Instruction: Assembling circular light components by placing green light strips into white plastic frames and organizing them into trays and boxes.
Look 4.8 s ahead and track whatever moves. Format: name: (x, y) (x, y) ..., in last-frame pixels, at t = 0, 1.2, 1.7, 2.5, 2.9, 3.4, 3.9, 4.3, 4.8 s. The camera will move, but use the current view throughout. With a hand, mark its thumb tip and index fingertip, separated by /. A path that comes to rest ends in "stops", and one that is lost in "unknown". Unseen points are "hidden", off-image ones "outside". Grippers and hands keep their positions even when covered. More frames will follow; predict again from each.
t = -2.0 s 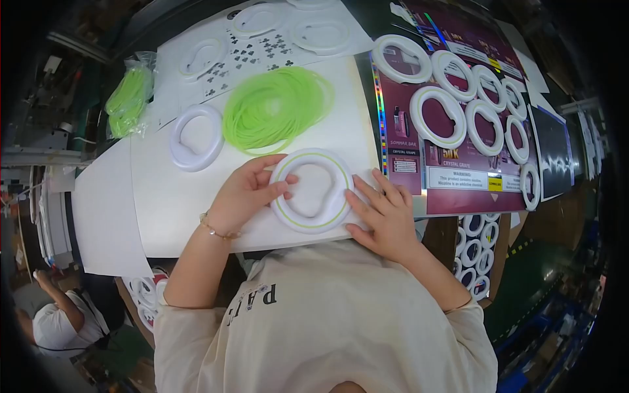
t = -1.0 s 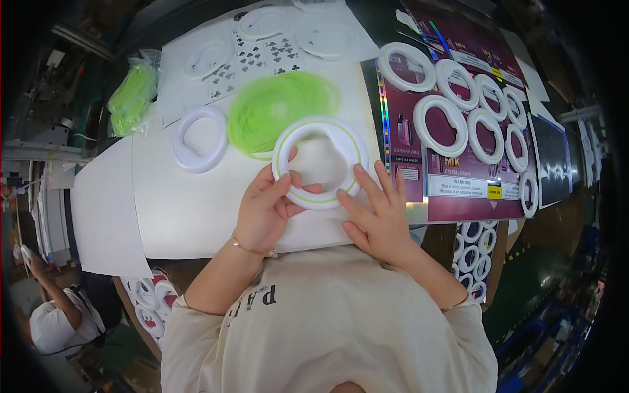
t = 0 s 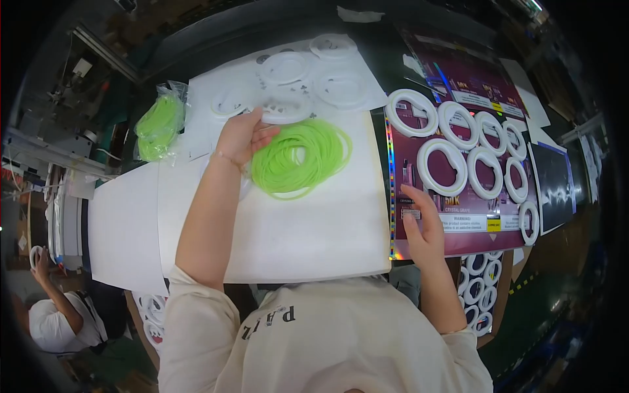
white plastic ring frame: (241, 182) (279, 233) (294, 236) stops
green light strip loop: hidden hidden (307, 164) (293, 214) (307, 217) (302, 218) (303, 224) stops
left hand: (256, 106)/(268, 111) (313, 259)/(306, 233) (301, 175)/(298, 168) (263, 171)/(262, 166) (300, 217)/(298, 216) (273, 203)/(270, 200) (267, 201)/(265, 195) (285, 223)/(286, 219) (293, 230)/(293, 227)
right hand: (408, 217)/(408, 189) (316, 192)/(312, 185) (318, 167)/(318, 161) (326, 264)/(333, 261) (320, 229)/(319, 208) (342, 227)/(341, 224) (336, 249)/(334, 239) (326, 234)/(325, 226) (311, 223)/(315, 223)

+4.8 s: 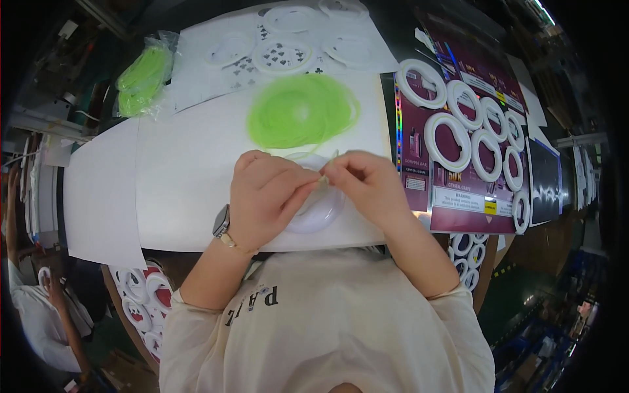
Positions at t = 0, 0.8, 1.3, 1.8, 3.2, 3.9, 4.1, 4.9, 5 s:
white plastic ring frame: (309, 195) (304, 191) (305, 194) (310, 195) (312, 192) (320, 190) (311, 182) (402, 184) (436, 192)
green light strip loop: (322, 179) (297, 196) (302, 197) (329, 214) (310, 192) (318, 192) (309, 184) (389, 187) (424, 195)
left hand: (305, 186)/(307, 182) (312, 236)/(317, 219) (310, 246)/(323, 229) (320, 235)/(335, 184) (282, 194)/(285, 172) (291, 201)/(292, 170) (278, 195)/(277, 168) (351, 187)/(356, 179) (345, 183)/(352, 176)
right hand: (326, 179)/(330, 179) (330, 219)/(337, 211) (339, 203)/(340, 171) (338, 203)/(342, 163) (326, 208)/(327, 168) (323, 202)/(320, 160) (332, 196)/(332, 150) (391, 234)/(389, 204) (418, 243)/(420, 215)

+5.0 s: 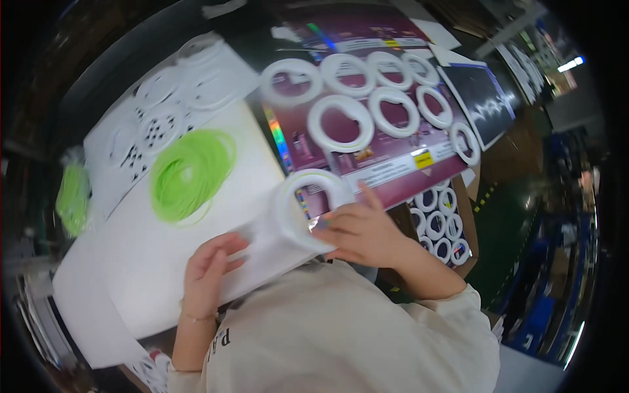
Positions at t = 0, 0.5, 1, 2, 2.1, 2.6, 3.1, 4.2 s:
white plastic ring frame: (314, 209) (419, 151) (420, 180) (397, 182) stops
white plastic ring frame: hidden hidden (81, 291) (226, 245) stops
green light strip loop: hidden hidden hidden (172, 245) (176, 260) (192, 260) (208, 243) (213, 250)
left hand: (222, 249)/(232, 234) (148, 245)/(148, 231) (96, 288)/(81, 277) (170, 278)/(151, 261) (174, 271)/(166, 259) (174, 266)/(174, 259) (191, 271)/(191, 268) (228, 283)/(234, 278)
right hand: (333, 257)/(316, 235) (408, 173)/(414, 156) (411, 172)/(405, 149) (182, 245)/(176, 242) (188, 255)/(181, 253) (218, 251)/(218, 247) (214, 252)/(219, 253) (247, 251)/(230, 209)

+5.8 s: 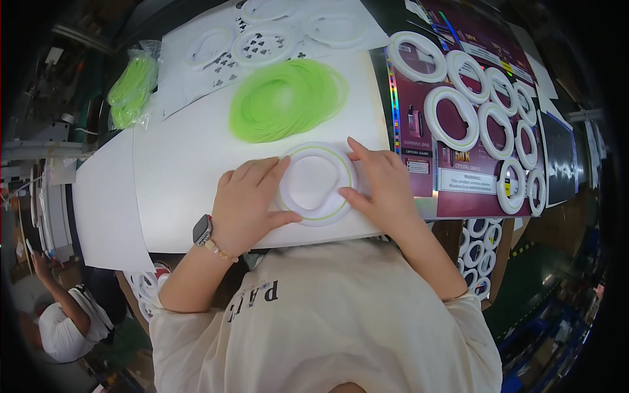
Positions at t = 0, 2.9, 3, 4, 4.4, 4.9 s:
white plastic ring frame: (316, 184) (202, 75) (202, 75) (202, 75) (193, 77) (186, 78)
green light strip loop: (316, 184) (202, 75) (202, 75) (202, 75) (195, 79) (192, 81)
white sheet with playing card print: (265, 36) (265, 36) (265, 36) (236, 23) (229, 19) (203, 22)
white plastic ring with green strip: (208, 47) (208, 47) (208, 47) (208, 47) (194, 18) (185, 22)
left hand: (291, 218)/(286, 160) (166, 97)/(162, 89) (161, 98)/(158, 90) (139, 75)/(138, 87) (139, 72)/(138, 79) (132, 79)/(132, 76)
right hand: (349, 191)/(354, 143) (427, 108)/(418, 84) (419, 98)/(409, 76) outside outside outside

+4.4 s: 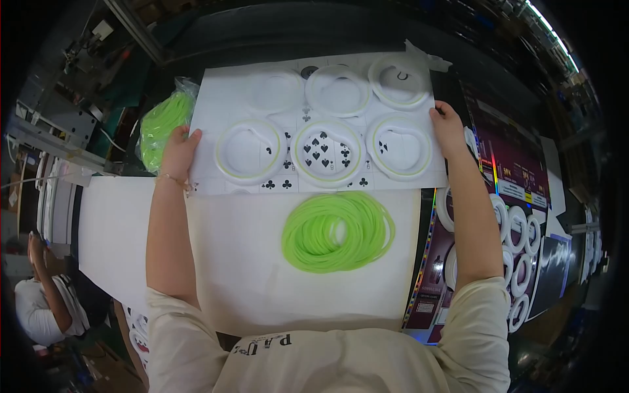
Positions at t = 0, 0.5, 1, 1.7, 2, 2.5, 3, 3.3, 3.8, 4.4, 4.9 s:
white plastic ring with green strip: (327, 151) (324, 151) (329, 152) (232, 202) (253, 207) (261, 203) (239, 195) hidden hidden hidden hidden
white plastic ring frame: (251, 150) (246, 153) (254, 149) (187, 237) (215, 234) (223, 226) (210, 214) hidden hidden hidden hidden
white plastic ring frame: hidden hidden hidden (347, 106) (347, 106) (347, 106) (347, 106) (298, 115) (300, 299) (294, 284) (294, 284)
green light strip loop: (251, 150) (247, 152) (254, 146) (185, 241) (215, 239) (225, 231) hidden hidden hidden hidden hidden
green light strip loop: hidden hidden hidden hidden hidden hidden hidden hidden (367, 249) (310, 306) (302, 318)
white sheet with playing card print: (316, 125) (296, 132) (304, 130) (220, 178) (240, 184) (249, 180) (172, 352) stops
white plastic ring with green strip: (399, 146) (395, 145) (401, 148) (274, 159) (287, 171) (299, 169) (275, 174) hidden hidden hidden hidden
white plastic ring with green strip: (274, 92) (268, 90) (276, 87) (167, 185) (197, 192) (208, 184) (229, 155) hidden hidden hidden hidden
white plastic ring with green strip: (338, 90) (335, 90) (344, 90) (210, 152) (234, 164) (245, 159) (254, 125) hidden hidden hidden hidden
white plastic ring with green strip: (400, 81) (395, 83) (403, 86) (245, 110) (262, 126) (273, 122) hidden hidden hidden hidden hidden
left hand: (200, 129)/(192, 128) (191, 134)/(188, 125) (205, 128)/(204, 118) (148, 248)/(142, 241) (175, 247)/(169, 240) (197, 239)/(184, 233) (230, 173)/(226, 151) (286, 142)/(289, 121) (297, 320)/(300, 306) (301, 316)/(303, 308) (289, 315)/(291, 315)
right hand: (430, 109)/(430, 104) (423, 110)/(421, 105) (427, 113)/(423, 109) (280, 108)/(281, 102) (291, 125)/(295, 121) (306, 133)/(301, 122) (403, 197)/(405, 179) (417, 234)/(422, 224) (373, 256)/(372, 248) (320, 314)/(319, 312) (315, 320)/(314, 320)

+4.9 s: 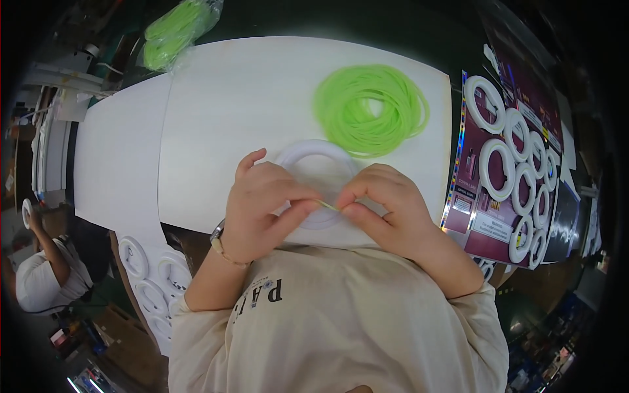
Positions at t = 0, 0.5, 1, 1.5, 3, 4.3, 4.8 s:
white plastic ring frame: (316, 184) (316, 184) (316, 184) (316, 184) (316, 184) (292, 196) (285, 199)
green light strip loop: (328, 205) (300, 218) (319, 200) (307, 212) (310, 191) (287, 202) (306, 200)
left hand: (308, 203)/(310, 199) (272, 183)/(274, 178) (300, 203)/(300, 199) (268, 179)/(269, 175) (285, 192)/(283, 188) (311, 246)/(307, 214) (305, 228)/(306, 205)
right hand: (349, 211)/(347, 206) (361, 284)/(361, 280) (330, 218)/(332, 205) (340, 270)/(344, 252) (325, 208)/(320, 184) (342, 233)/(324, 227) (342, 220)/(321, 216)

